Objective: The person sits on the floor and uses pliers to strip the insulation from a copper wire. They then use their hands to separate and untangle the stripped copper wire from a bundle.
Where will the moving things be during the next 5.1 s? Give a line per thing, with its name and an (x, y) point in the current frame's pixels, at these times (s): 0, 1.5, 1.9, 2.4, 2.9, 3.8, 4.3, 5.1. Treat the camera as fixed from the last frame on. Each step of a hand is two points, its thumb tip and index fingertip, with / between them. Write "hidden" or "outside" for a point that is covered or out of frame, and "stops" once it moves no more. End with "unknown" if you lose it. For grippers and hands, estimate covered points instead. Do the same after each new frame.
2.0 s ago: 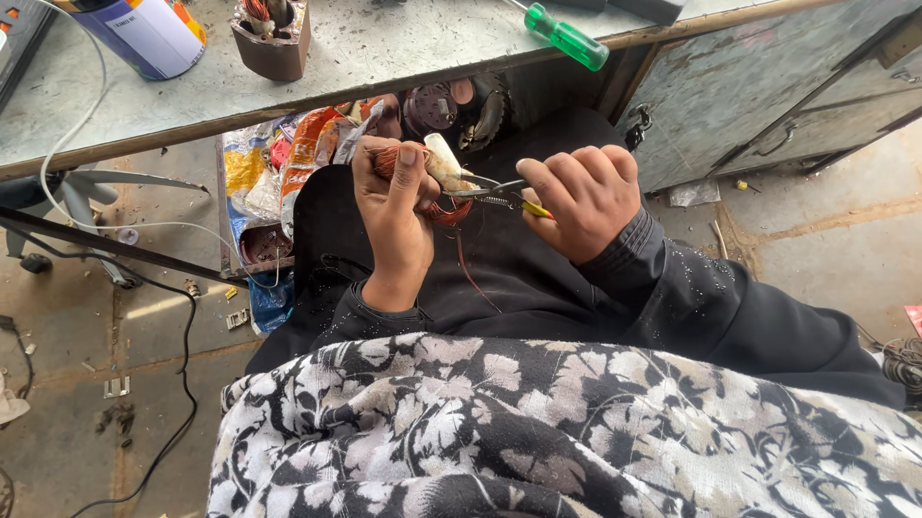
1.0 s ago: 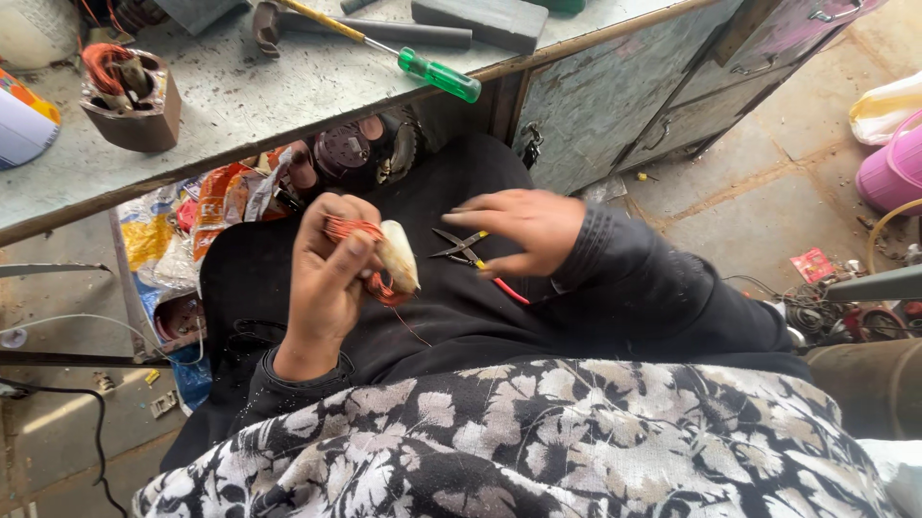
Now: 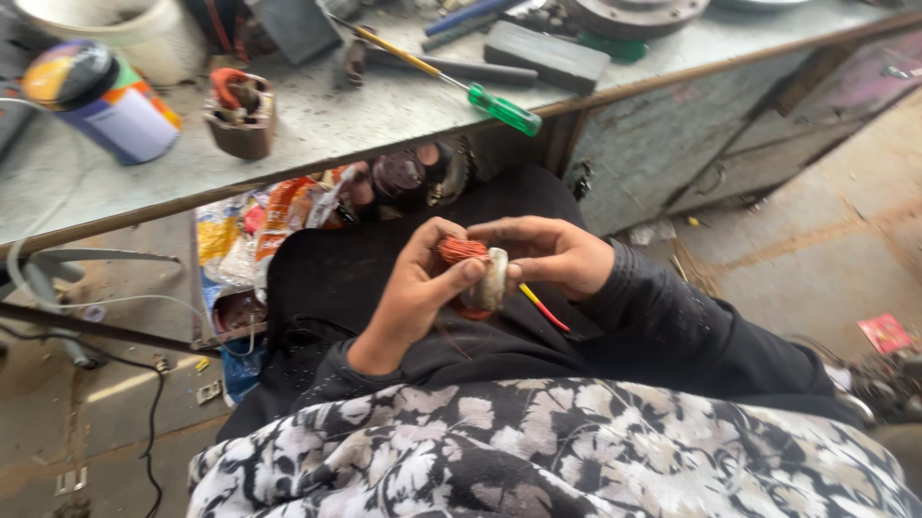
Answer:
copper wire coil: (467, 270) (496, 224) (491, 228) (492, 226) (491, 226) (480, 261) (478, 257) (449, 241)
white insulation paper: (494, 279) (496, 244) (491, 251) (486, 249) (488, 256) (508, 258) (502, 253) (472, 243)
left hand: (474, 262)/(467, 248) (506, 272)/(467, 233) (505, 268)/(472, 244) (483, 251)/(471, 237) (481, 254)/(476, 238) (496, 265)/(472, 239) (489, 262)/(474, 239) (459, 240)/(445, 231)
right hand: (513, 273)/(477, 236) (512, 240)/(500, 219) (506, 251)/(501, 232) (505, 245)/(498, 227) (508, 239)/(499, 222) (504, 234)/(493, 225) (509, 248)/(493, 228) (481, 281)/(470, 264)

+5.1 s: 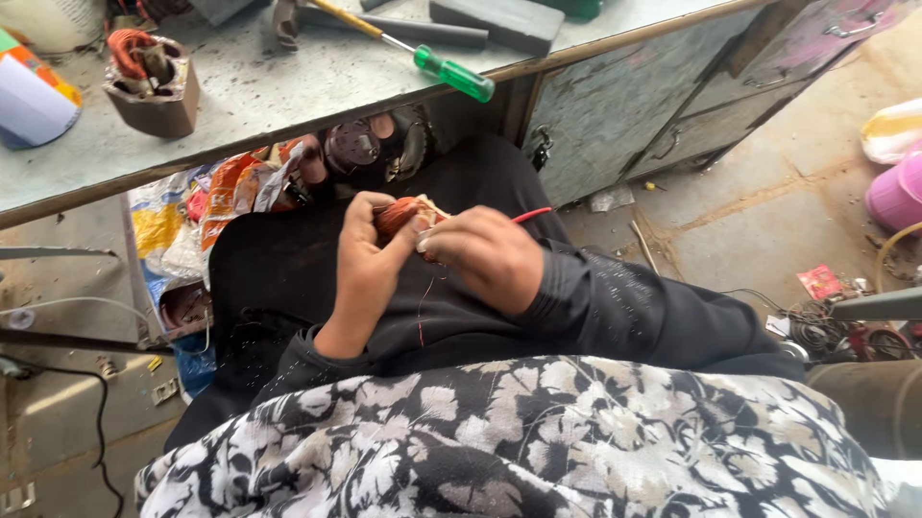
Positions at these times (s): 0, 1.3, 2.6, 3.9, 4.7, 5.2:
copper wire coil: (405, 220) (426, 236) (438, 255) (434, 255) (449, 248) (440, 239)
white insulation paper: (429, 222) (446, 240) (455, 260) (455, 260) (465, 232) (487, 162)
left hand: (417, 219)/(401, 210) (435, 253)/(419, 227) (435, 260)/(427, 231) (443, 269)/(428, 235) (445, 253)/(429, 218) (436, 243)/(419, 211)
right hand: (441, 261)/(427, 243) (455, 242)/(435, 225) (467, 258)/(431, 236) (459, 252)/(442, 244) (475, 216)/(467, 211) (508, 162)/(492, 151)

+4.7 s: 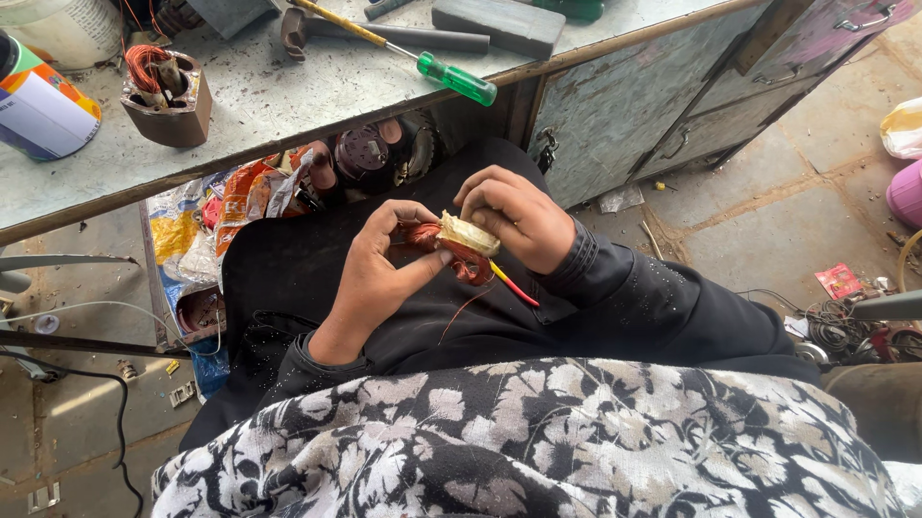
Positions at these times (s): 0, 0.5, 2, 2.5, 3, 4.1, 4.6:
copper wire coil: (452, 250) (444, 242) (420, 232) (426, 240) (431, 249) (434, 218) (439, 233)
white insulation paper: (468, 235) (490, 165) hidden hidden hidden hidden hidden
left hand: (449, 256)/(433, 220) (439, 246)/(423, 214) (416, 222)/(401, 202) (441, 244)/(415, 209) (446, 263)/(423, 220) (431, 222)/(441, 196) (442, 231)/(451, 220)
right hand: (478, 219)/(470, 214) (511, 164)/(495, 153) (467, 260)/(454, 244) (468, 253)/(465, 244) (469, 249)/(472, 246) (490, 207)/(480, 187) (478, 222)/(471, 205)

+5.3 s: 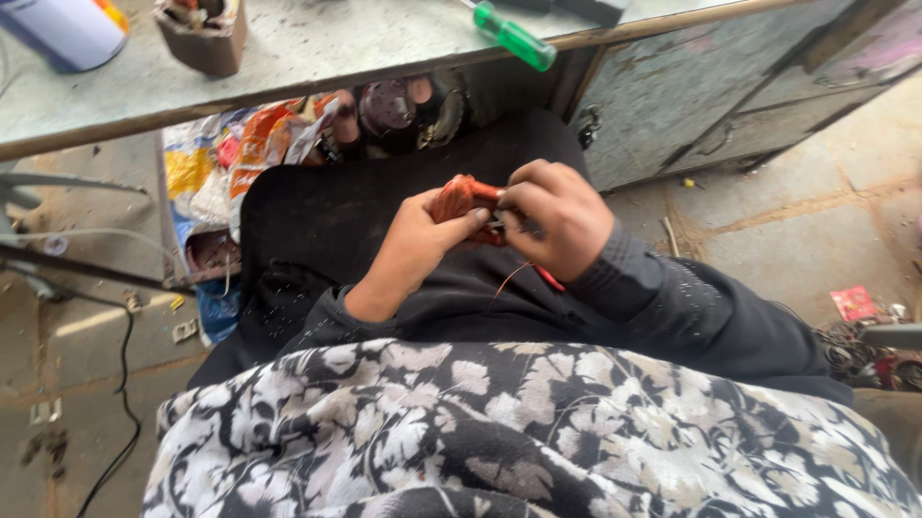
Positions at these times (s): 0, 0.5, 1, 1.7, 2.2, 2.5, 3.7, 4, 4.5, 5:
copper wire coil: (474, 206) (482, 211) (491, 202) (525, 190) (528, 183) (518, 185) (511, 191) (492, 209) (454, 195) (436, 192)
left hand: (481, 213)/(492, 200) (505, 233)/(491, 223) (508, 232)/(507, 205) (483, 206)/(493, 186) (494, 212)/(491, 195) (488, 211)/(482, 206) (507, 221)/(500, 187) (510, 229)/(490, 213) (432, 171)/(453, 165) (409, 164)/(427, 166)
right hand: (512, 218)/(506, 203) (496, 217)/(509, 197) (503, 206)/(515, 188) (514, 198)/(493, 188) (516, 185)/(503, 178) (510, 195)/(502, 181) (502, 209)/(505, 190) (505, 213)/(513, 200) (551, 149)/(550, 142) (637, 79)/(644, 80)

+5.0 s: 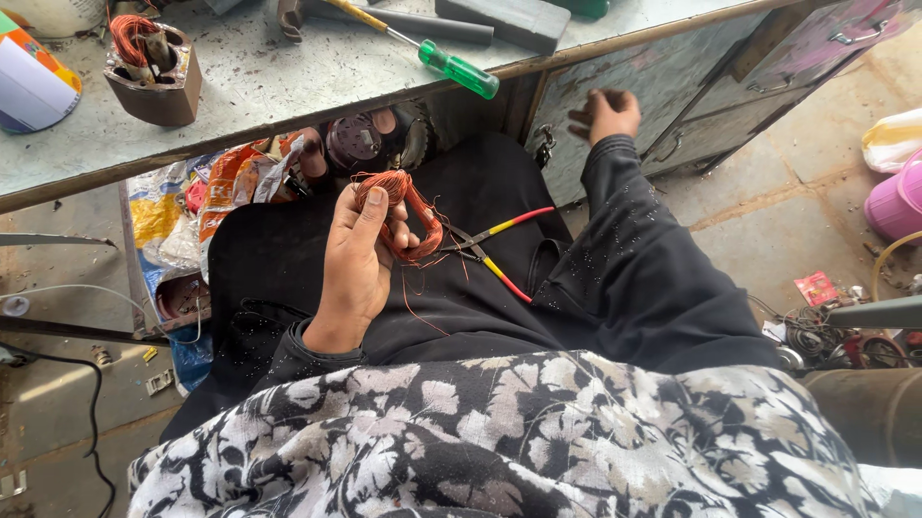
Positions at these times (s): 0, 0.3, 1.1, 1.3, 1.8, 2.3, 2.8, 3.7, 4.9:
copper wire coil: (402, 216) (406, 216) (402, 212) (401, 209) (399, 200) (404, 198) (419, 194) (439, 188) (460, 208)
left hand: (372, 191)/(391, 191) (375, 193)/(396, 191) (369, 190)/(391, 187) (368, 190)/(390, 187) (367, 187)/(382, 180) (390, 196)/(399, 187) (418, 213)/(422, 192) (437, 218)/(435, 202) (436, 232)/(441, 203)
right hand: (592, 90)/(600, 91) (585, 86)/(590, 76) (585, 104)/(600, 109) (595, 94)/(601, 95) (522, 120)/(517, 104) (438, 231)/(430, 215) (438, 234)/(440, 223) (453, 205)/(457, 193) (455, 206)/(442, 182)

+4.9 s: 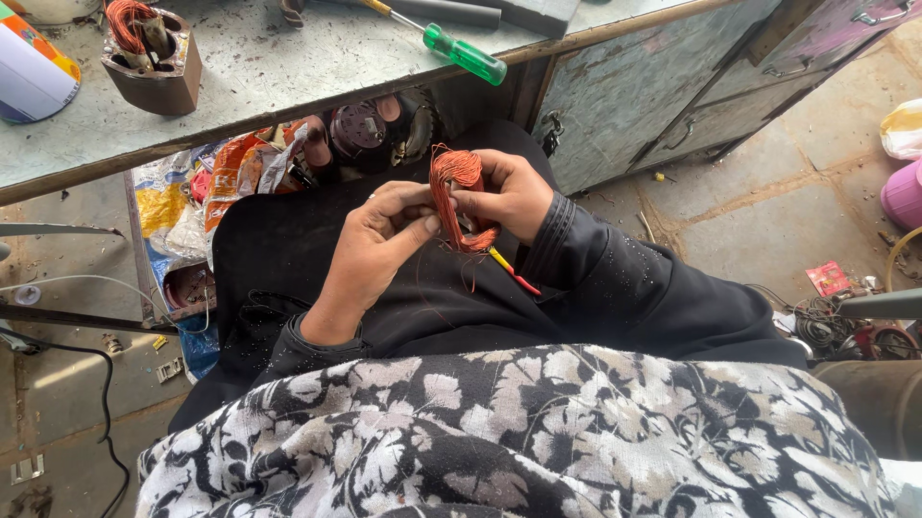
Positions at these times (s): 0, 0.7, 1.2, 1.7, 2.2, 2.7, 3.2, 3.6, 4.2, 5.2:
copper wire coil: (461, 199) (461, 204) (466, 189) (478, 172) (473, 179) (461, 192) (458, 198) (454, 197) (451, 212) (461, 191)
left hand: (436, 223)/(441, 194) (434, 221)/(435, 209) (433, 216)/(435, 204) (379, 181)/(388, 168) (399, 197)/(395, 206) (434, 218)/(434, 199) (429, 215)/(437, 215) (426, 211)/(435, 207) (441, 220)/(446, 209) (427, 202)/(447, 192)
right hand: (456, 196)/(442, 172) (455, 205)/(446, 188) (461, 181)/(453, 166) (470, 164)/(468, 156) (466, 173)/(459, 159) (455, 186)/(444, 162) (453, 192)/(442, 174) (452, 193)/(438, 168) (445, 204)/(428, 188) (455, 187)/(449, 161)

